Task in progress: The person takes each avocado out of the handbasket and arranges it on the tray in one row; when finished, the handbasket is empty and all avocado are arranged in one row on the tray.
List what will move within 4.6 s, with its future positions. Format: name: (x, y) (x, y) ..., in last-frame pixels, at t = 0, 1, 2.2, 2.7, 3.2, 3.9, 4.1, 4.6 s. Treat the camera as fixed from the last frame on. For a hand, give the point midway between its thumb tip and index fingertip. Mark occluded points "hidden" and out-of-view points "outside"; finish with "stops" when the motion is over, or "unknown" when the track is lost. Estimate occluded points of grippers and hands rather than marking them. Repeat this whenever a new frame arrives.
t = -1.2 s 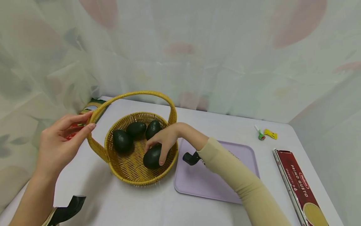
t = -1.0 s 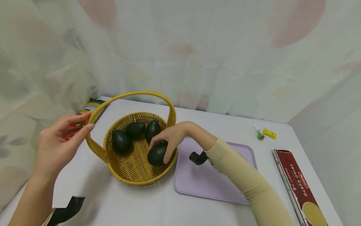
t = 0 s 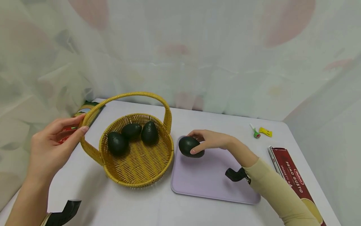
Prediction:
dark green avocado: (191, 147) (189, 156) (186, 156) stops
right hand: (184, 146) (186, 152) (183, 149) (184, 141) (175, 137) (149, 143) (143, 143) (131, 142)

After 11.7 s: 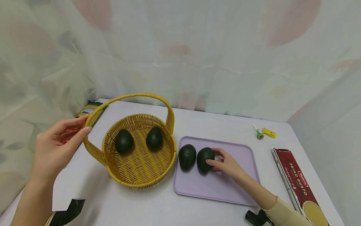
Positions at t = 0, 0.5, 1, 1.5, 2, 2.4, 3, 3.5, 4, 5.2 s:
right hand: (205, 156) (205, 156) (205, 155) (206, 155) (203, 156) (203, 154) (202, 146) (186, 142) (166, 142) (127, 137)

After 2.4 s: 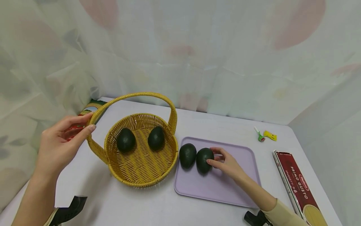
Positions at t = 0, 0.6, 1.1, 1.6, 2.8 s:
right hand: (205, 155) (204, 147) (189, 143) (168, 142) (130, 136)

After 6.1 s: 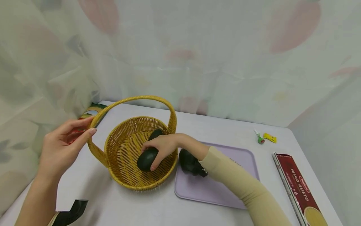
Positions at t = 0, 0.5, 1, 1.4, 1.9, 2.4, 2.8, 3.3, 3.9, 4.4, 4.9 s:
dark green avocado: hidden (164, 154) (184, 151) (201, 152) (219, 153) (229, 165) (228, 164) (224, 165) stops

